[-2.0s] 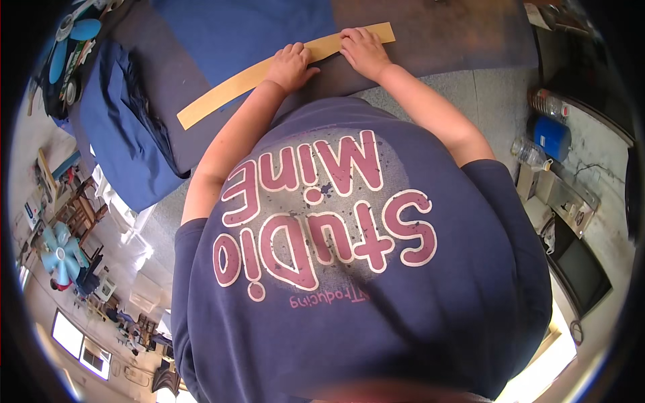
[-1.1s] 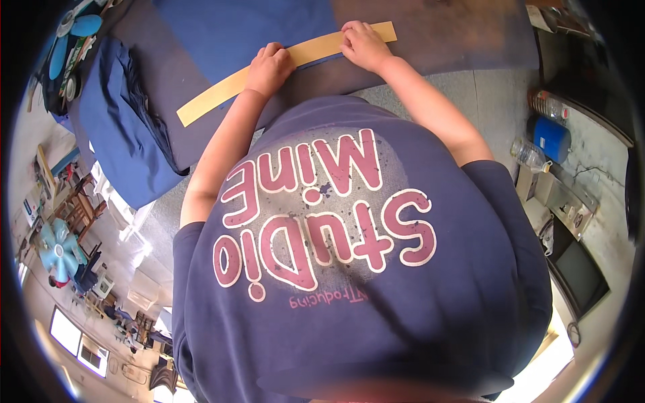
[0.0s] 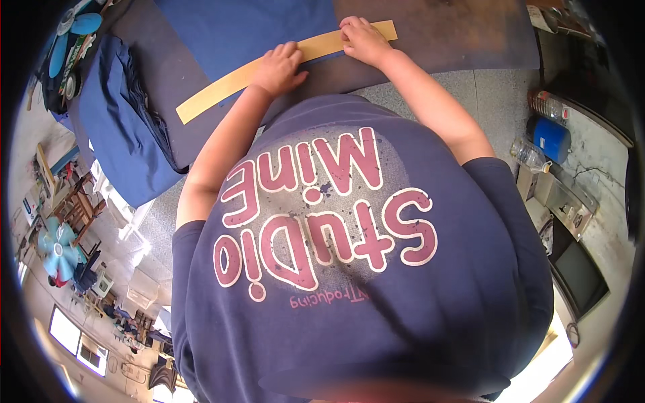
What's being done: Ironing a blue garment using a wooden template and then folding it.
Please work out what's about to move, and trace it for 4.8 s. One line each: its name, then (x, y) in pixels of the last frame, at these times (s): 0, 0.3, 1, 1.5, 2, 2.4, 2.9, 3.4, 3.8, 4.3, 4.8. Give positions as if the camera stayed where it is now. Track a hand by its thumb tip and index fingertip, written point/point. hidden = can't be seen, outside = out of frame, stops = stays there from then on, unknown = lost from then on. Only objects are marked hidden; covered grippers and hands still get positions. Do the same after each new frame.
long tan wooden template strip: (280, 58) (277, 61) (278, 60) (284, 56) (290, 57) (271, 66) (269, 69) (271, 65) (269, 66) (260, 70) (260, 67)
steam iron: hidden hidden hidden outside outside outside (361, 58) (342, 60) (321, 66) (299, 71) (251, 90)
left hand: (302, 68)/(297, 57) (308, 64)/(308, 60) (313, 59)/(305, 56) (302, 65)/(331, 57) (297, 70)/(327, 60) (293, 70)/(322, 58) (295, 71)/(320, 57) (279, 80)/(275, 74) (273, 74)/(269, 74) (236, 96)/(231, 96) (222, 99)/(220, 100)
right hand: (347, 44)/(347, 38) (346, 54)/(347, 40) (343, 45)/(343, 41) (346, 45)/(340, 36) outside outside (368, 68)/(362, 64) (346, 67)/(346, 57) (328, 73)/(326, 64) (292, 92)/(309, 68) (244, 113)/(259, 88)

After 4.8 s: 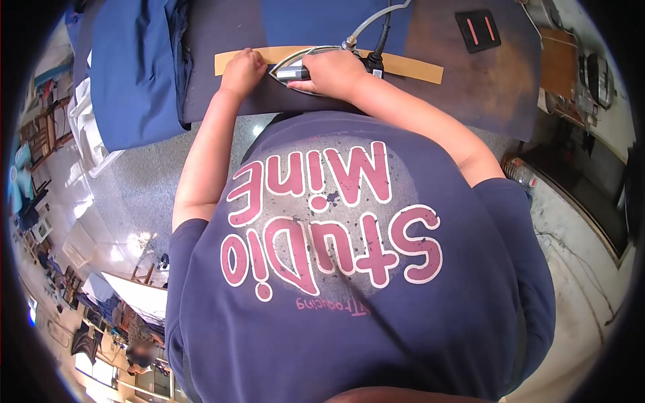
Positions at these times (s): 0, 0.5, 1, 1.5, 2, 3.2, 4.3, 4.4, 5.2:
steam iron: (322, 72) (309, 67) (339, 67) (390, 73) (480, 34) (507, 55) stops
blue fabric panel: (333, 17) (333, 17) (333, 17) (333, 17) (333, 17) outside outside outside outside
left hand: (261, 65)/(258, 65) (226, 43)/(225, 41) (267, 62)/(270, 57) (287, 62)/(291, 55) (275, 68)/(280, 58) (301, 39)/(306, 28) (354, 37)/(348, 33) (353, 37)/(347, 33) (339, 35)/(327, 33)
right hand: (293, 89)/(314, 72) (279, 81)/(303, 65) (318, 73)/(329, 61) (368, 69)/(368, 64) (473, 21)/(478, 20) (383, 46)/(381, 44) (379, 41)/(379, 41) (379, 41)/(379, 41) (385, 41)/(381, 40)

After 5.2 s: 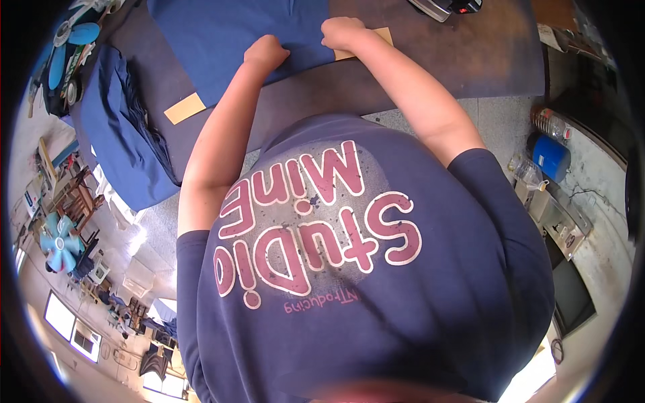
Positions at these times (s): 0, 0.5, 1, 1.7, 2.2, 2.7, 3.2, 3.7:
steam iron: (444, 7) (444, 7) outside (320, 56) (323, 56) (316, 56) (314, 57) (262, 73)
blue fabric panel: (242, 28) (241, 24) (236, 32) (232, 39) (243, 39) (249, 42) stops
left hand: (286, 52)/(276, 54) (278, 54)/(275, 51) (273, 56)/(269, 53) (271, 56)/(264, 52) (264, 63)/(261, 60) (225, 74)/(225, 73) (221, 78)/(218, 75) (221, 83)/(210, 83)
right hand: (331, 39)/(330, 38) outside outside (325, 59)/(323, 51) (328, 59)/(331, 48) (323, 56)/(321, 45) (306, 65)/(325, 42) (250, 84)/(271, 60)

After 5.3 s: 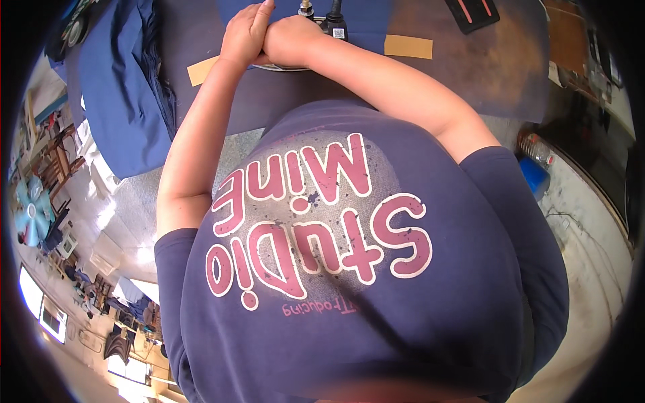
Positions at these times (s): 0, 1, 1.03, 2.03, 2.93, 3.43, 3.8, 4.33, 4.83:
long tan wooden template strip: (307, 49) (307, 49) (307, 49) (307, 49) (307, 49) (307, 49) (296, 48) (294, 39) (298, 29)
steam iron: (292, 48) (395, 47) (394, 47) (270, 54) (380, 53) (457, 30) (479, 16) stops
left hand: (269, 4)/(273, 9) (378, 4)/(373, 2) (379, 5)/(374, 2) (243, 14)/(251, 17) (367, 10)/(362, 5) (230, 44)/(236, 23) (201, 81)/(200, 60) (180, 74)/(183, 68) (165, 87)/(168, 81)
right hand: (256, 63)/(276, 52) (348, 45)/(365, 39) (349, 46)/(366, 40) (251, 57)/(254, 58) (350, 46)/(358, 45) (451, 9)/(453, 5) outside (399, 27)/(397, 22) (407, 27)/(404, 22)

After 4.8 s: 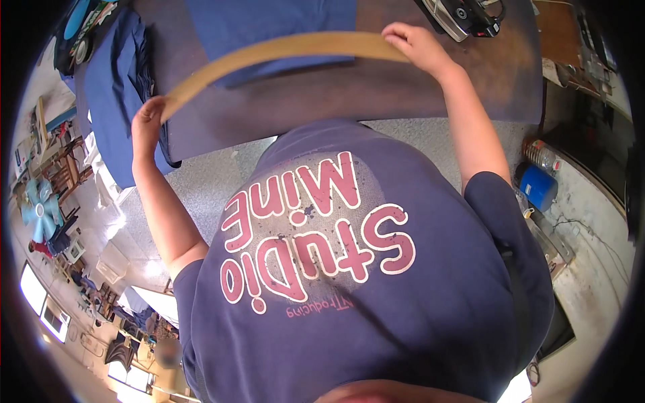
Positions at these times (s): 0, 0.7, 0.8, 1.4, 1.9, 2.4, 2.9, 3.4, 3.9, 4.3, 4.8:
long tan wooden template strip: (282, 46) (270, 74) stops
blue fabric panel: (274, 20) (271, 20) (268, 13) outside (170, 379) (293, 401) (336, 382) (339, 354) (323, 354) (312, 346) hidden
blue fabric panel: (116, 96) (116, 96) (116, 96) (116, 96) (116, 96) (116, 96) (116, 96) (116, 96) (116, 96) (116, 96) (117, 138)
left hand: (162, 107)/(164, 101) (226, 70)/(218, 76) (225, 72)/(220, 75) (158, 70)/(159, 65) (189, 355)/(177, 353) (310, 401)/outside outside (371, 321)/(370, 318) (375, 316)/(380, 315) (253, 292)/(249, 291) (161, 141)/(155, 139)
right hand: (390, 34)/(388, 30) (353, 52)/(359, 51) (353, 52)/(359, 52) outside (44, 219)/(43, 233) outside outside (301, 319)/(299, 317) (284, 310)/(278, 304) (241, 217)/(240, 216) (248, 116)/(247, 113)

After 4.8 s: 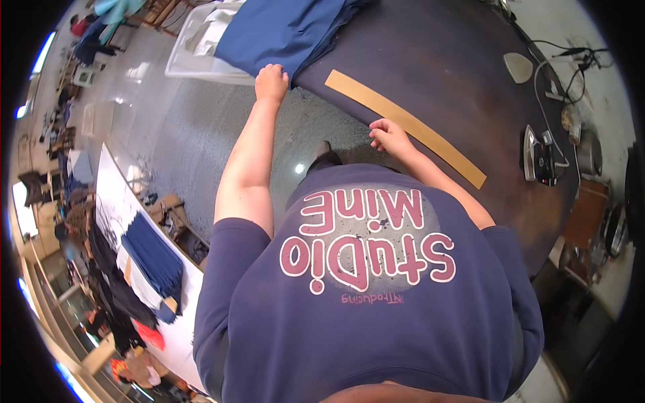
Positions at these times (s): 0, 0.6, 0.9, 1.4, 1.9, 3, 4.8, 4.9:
blue fabric panel: (282, 28) (275, 28) (268, 30) (258, 42) (257, 47) (264, 35) (426, 32) (462, 18)
left hand: (285, 74)/(282, 68) (288, 64)/(287, 66) (289, 66)/(288, 67) (268, 80)/(277, 96) (277, 80)/(276, 87) (227, 53)/(228, 54) unknown
right hand: (374, 131)/(370, 128) (316, 68)/(312, 67) (292, 68)/(298, 73) (289, 81)/(292, 88) (286, 79)/(294, 85) (296, 85)/(308, 85) unknown

